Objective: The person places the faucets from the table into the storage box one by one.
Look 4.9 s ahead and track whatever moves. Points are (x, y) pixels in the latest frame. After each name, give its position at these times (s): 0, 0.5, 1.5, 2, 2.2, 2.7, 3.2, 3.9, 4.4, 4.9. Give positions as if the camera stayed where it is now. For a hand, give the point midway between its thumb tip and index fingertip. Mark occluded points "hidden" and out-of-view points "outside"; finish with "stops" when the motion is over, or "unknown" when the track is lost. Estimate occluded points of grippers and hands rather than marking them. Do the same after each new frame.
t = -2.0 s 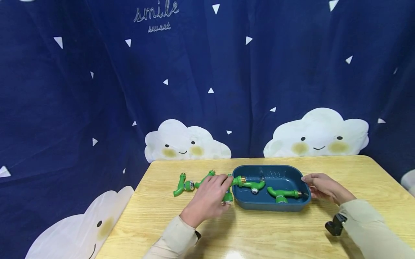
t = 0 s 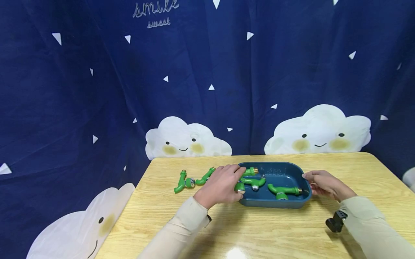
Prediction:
green faucet: (243, 176) (251, 177) (261, 173) (263, 172) (263, 172) (267, 172) (270, 174) (273, 175) (275, 176) (276, 177)
left hand: (246, 181) (254, 181) (264, 177) (266, 177) (266, 177) (269, 178) (272, 180) (276, 179) stops

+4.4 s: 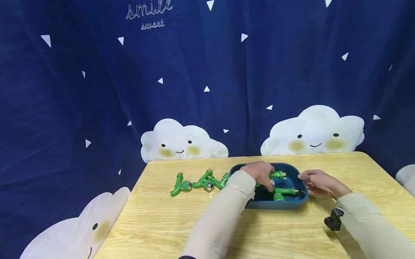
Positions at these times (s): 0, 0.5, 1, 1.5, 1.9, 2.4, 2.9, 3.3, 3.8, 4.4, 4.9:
left hand: (275, 180) (276, 180) (277, 180) (277, 181) (278, 181) (277, 183) (278, 182) (278, 182) (279, 183) (272, 168) (243, 159)

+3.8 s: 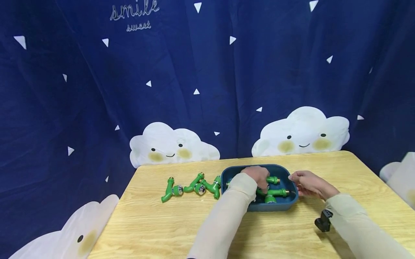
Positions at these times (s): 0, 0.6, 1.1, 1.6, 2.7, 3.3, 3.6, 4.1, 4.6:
left hand: (270, 184) (263, 170) (234, 161) (211, 166) (187, 175) (176, 182) (171, 186) (176, 183) (181, 183)

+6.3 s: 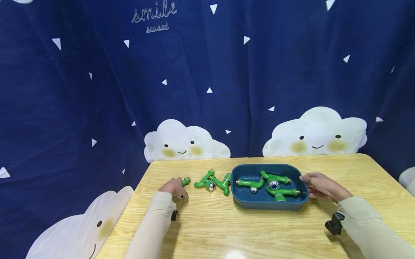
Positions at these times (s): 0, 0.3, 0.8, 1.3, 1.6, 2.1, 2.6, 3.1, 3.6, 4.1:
left hand: (186, 190) (183, 190) (181, 190) (181, 191) (181, 191) (181, 193) stops

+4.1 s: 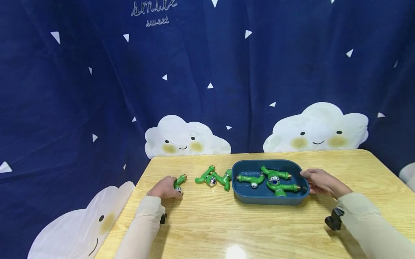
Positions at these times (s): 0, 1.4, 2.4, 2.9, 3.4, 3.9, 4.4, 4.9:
green faucet: (178, 183) (185, 174) (196, 167) (206, 165) (221, 166) (226, 169) (232, 173) (238, 173)
left hand: (181, 192) (189, 183) (201, 172) (211, 169) (224, 172) (229, 176) (236, 178) (240, 177)

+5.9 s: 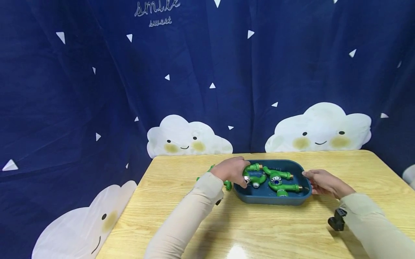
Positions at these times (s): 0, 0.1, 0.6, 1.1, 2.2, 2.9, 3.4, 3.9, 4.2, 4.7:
green faucet: (248, 170) (249, 170) (250, 173) (255, 179) (255, 181) (256, 181) (258, 184) (256, 185) stops
left hand: (249, 176) (250, 176) (249, 179) (254, 183) (254, 184) (253, 187) (252, 188) (255, 188) (257, 188) (256, 179)

